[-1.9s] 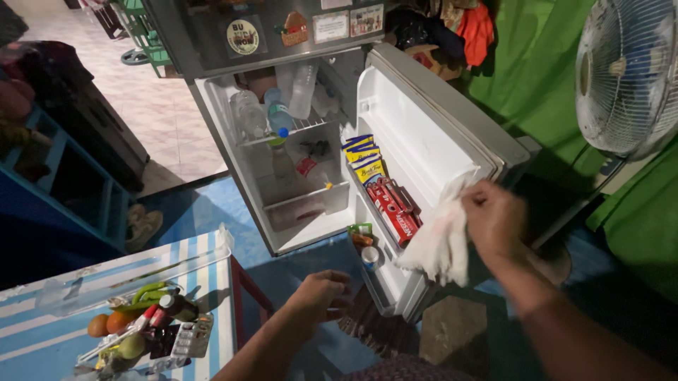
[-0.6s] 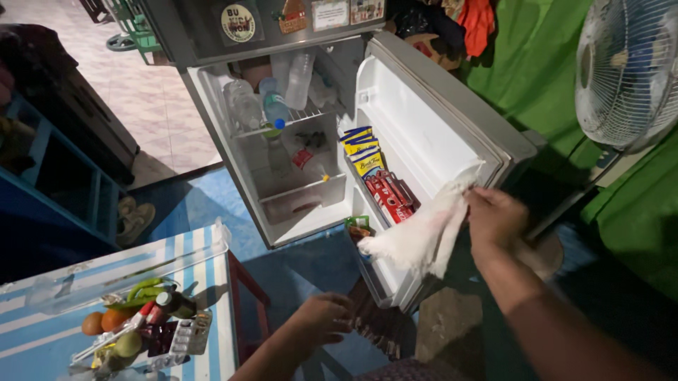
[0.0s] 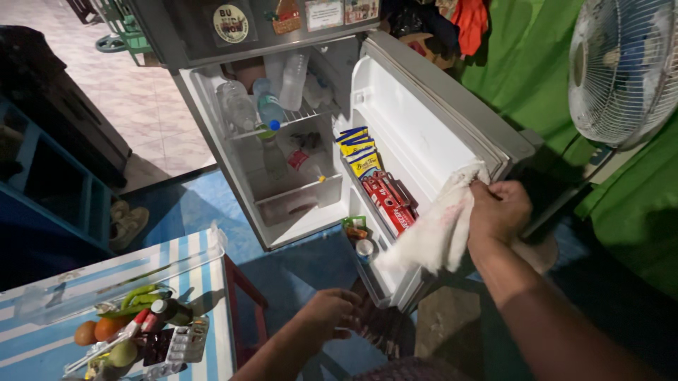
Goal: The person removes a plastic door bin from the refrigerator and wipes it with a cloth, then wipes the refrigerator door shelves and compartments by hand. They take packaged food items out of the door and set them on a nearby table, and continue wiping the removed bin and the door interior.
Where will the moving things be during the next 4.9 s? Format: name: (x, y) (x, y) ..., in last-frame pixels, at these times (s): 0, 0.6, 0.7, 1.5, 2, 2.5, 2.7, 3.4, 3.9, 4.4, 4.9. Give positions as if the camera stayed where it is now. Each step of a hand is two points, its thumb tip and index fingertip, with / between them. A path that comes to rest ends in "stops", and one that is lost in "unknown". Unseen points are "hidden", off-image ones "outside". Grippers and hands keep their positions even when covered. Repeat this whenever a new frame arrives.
white cloth: (440, 228) (434, 210) (434, 199) (450, 178) (445, 185) (424, 256) (470, 232) (522, 132) (476, 143) (464, 162) (391, 244)
left hand: (352, 309)/(358, 304) (424, 210)/(425, 201) (429, 187)/(428, 176) (452, 174)/(445, 169) (446, 186)/(439, 174) (440, 239)/(430, 242) (458, 193)/(466, 206) (378, 251)/(385, 249) (363, 259)/(369, 254) (351, 275)/(358, 270) (375, 243)/(379, 235)
right hand: (474, 180)/(486, 188) (464, 187)/(465, 181) (513, 168)/(522, 155) (502, 167)/(511, 154) (504, 167)/(511, 155) (505, 173)/(512, 163) (470, 216)/(477, 195) (528, 119)/(543, 108) (481, 180)/(471, 162) (477, 197)/(461, 176) (389, 233)/(385, 212)

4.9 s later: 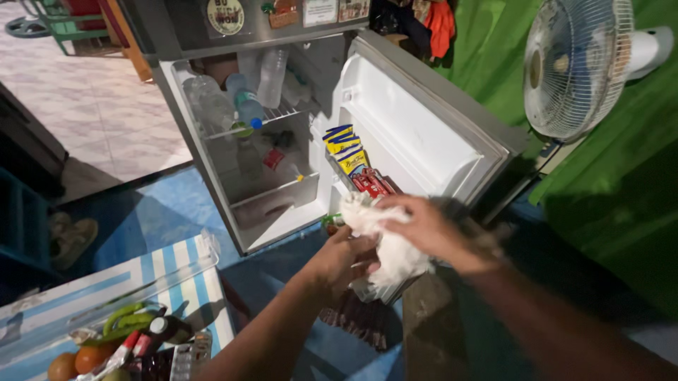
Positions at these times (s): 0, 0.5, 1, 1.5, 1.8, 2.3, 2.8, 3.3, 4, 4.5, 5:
white cloth: (387, 238) (361, 261) (383, 251) (400, 226) (414, 204) (425, 185) (430, 181) (429, 178) (410, 207) (425, 212) (422, 218)
left hand: (370, 238)/(371, 231) (360, 245)/(361, 239) (379, 239)/(380, 242) (402, 223)/(398, 216) (414, 201)/(410, 188) (413, 185)/(427, 178) (422, 186)/(426, 173) (415, 183)/(423, 175) (417, 207)/(410, 192) (428, 213)/(423, 211) (424, 211)/(416, 189)
right hand: (385, 228)/(379, 208) (488, 132)/(494, 119) (480, 143)/(480, 118) (479, 143)/(479, 106) (487, 150)/(484, 116) (491, 151)/(482, 120) (491, 153)/(479, 129) (490, 153)/(477, 131) (482, 153)/(470, 132) (481, 151)/(468, 130) (478, 148)/(466, 128)

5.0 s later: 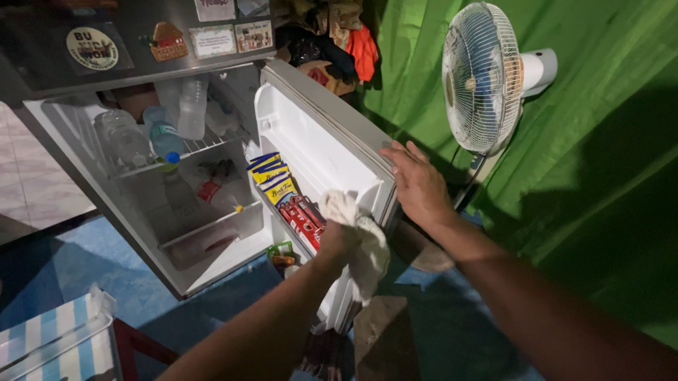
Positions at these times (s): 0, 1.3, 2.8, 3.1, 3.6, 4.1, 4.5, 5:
white cloth: (360, 241) (349, 238) (279, 284) (259, 282) (213, 260) (212, 273) (222, 216) (246, 205)
clear plastic door bin: (58, 334) (58, 334) outside (66, 308) (191, 295) (183, 280) (181, 250) (189, 259)
left hand: (361, 233)/(352, 211) (354, 242)/(353, 241) (75, 343)/(69, 349) (97, 356)/(65, 358) (164, 350)/(165, 333) (152, 329)/(153, 316) (159, 299)/(166, 278) (157, 321)/(167, 298)
right hand: (397, 168)/(384, 150) (410, 175)/(394, 153) (281, 269)/(274, 243) (253, 271)/(241, 248) (230, 250)/(211, 245) (235, 263)/(216, 265) (242, 202)/(222, 207) (257, 192)/(237, 191)

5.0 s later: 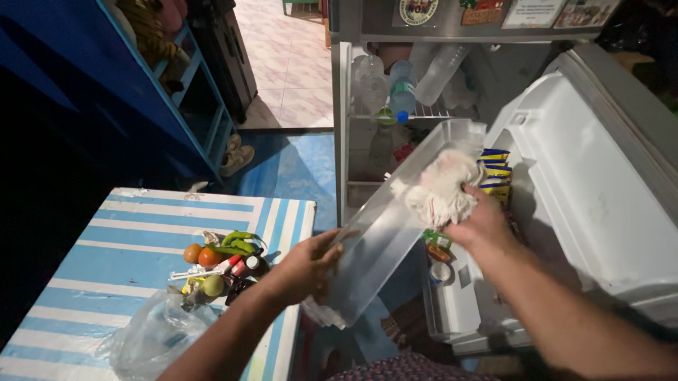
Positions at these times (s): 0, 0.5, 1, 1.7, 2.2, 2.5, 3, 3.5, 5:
white cloth: (443, 188) (375, 249) (418, 282) (434, 302) (442, 309) (458, 313) (486, 332) (477, 319) (436, 289)
clear plastic door bin: (392, 222) (285, 206) (249, 193) (237, 206) (234, 220) (256, 218) stops
bunch of red coffee sachets: (510, 243) (510, 243) (510, 243) (510, 243) (510, 243) (510, 243) (510, 243) (515, 243) (500, 196)
left hand: (339, 249)/(349, 234) (282, 235)/(283, 231) (282, 219)/(259, 224) (315, 224)/(288, 227) (299, 229)/(276, 226) (341, 241)/(320, 228) (452, 248)/(454, 245) (491, 246)/(482, 220) (429, 205)/(425, 187)
right hand: (461, 182)/(441, 171) (392, 236)/(372, 241) (438, 269)/(415, 264) (453, 288)/(428, 285) (461, 297)/(437, 293) (478, 303)/(458, 296) (507, 307)/(491, 300) (476, 276)/(462, 270) (462, 264)/(451, 253)

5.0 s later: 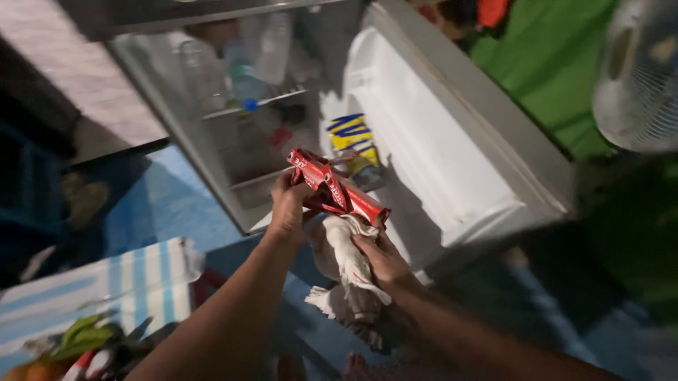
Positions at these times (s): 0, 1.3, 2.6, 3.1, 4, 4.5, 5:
white cloth: (344, 267) (148, 348) (387, 225) (383, 241) (376, 247) (373, 253) (363, 233)
bunch of red coffee sachets: (335, 188) outside hidden hidden hidden hidden hidden
bunch of yellow and blue packets: (360, 161) (360, 161) (360, 161) (360, 161) (366, 170) (371, 177) (350, 172)
left hand: (311, 188)/(303, 170) outside (314, 201)/(310, 187) (328, 183)/(334, 172) (351, 187)/(348, 174) (372, 210)/(366, 189) (334, 188)/(324, 181)
right hand: (358, 235)/(347, 227) (119, 323)/(110, 300) (404, 207)/(396, 209) (397, 217)/(396, 224) (375, 210)/(388, 201) (372, 211)/(382, 206) (371, 204)/(386, 184)

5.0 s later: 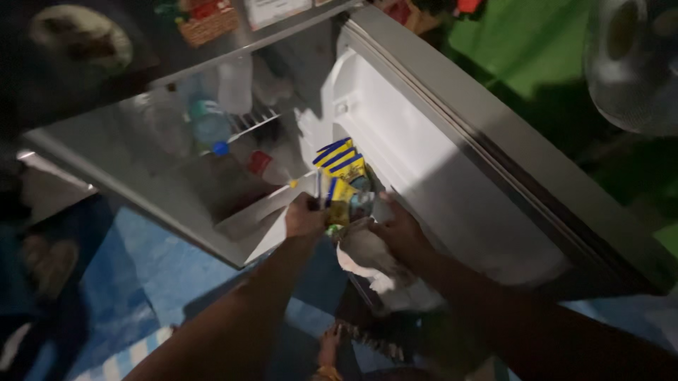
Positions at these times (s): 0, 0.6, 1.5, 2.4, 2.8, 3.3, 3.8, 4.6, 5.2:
white cloth: (369, 257) (321, 267) (274, 310) (301, 306) (356, 262) (374, 248) (373, 264) (380, 274) (376, 260)
bunch of yellow and blue packets: (345, 201) (239, 279) outside outside outside hidden hidden hidden hidden
bunch of yellow and blue packets: (341, 163) (341, 163) (341, 163) (341, 163) (341, 163) (341, 163) (350, 176) (373, 204) (303, 202)
left hand: (328, 210)/(315, 204) (229, 275)/(219, 279) outside outside (185, 297)/(160, 273) (309, 199)/(287, 171) (350, 176)/(320, 138) (376, 204)/(353, 195) (282, 202)/(273, 197)
right hand: (372, 226)/(383, 199) (308, 239)/(306, 209) (249, 284)/(244, 264) (285, 276)/(279, 263) (356, 230)/(355, 216) (383, 217)/(387, 200) (378, 226)/(382, 208) (384, 238)/(390, 216) (383, 227)/(377, 223)

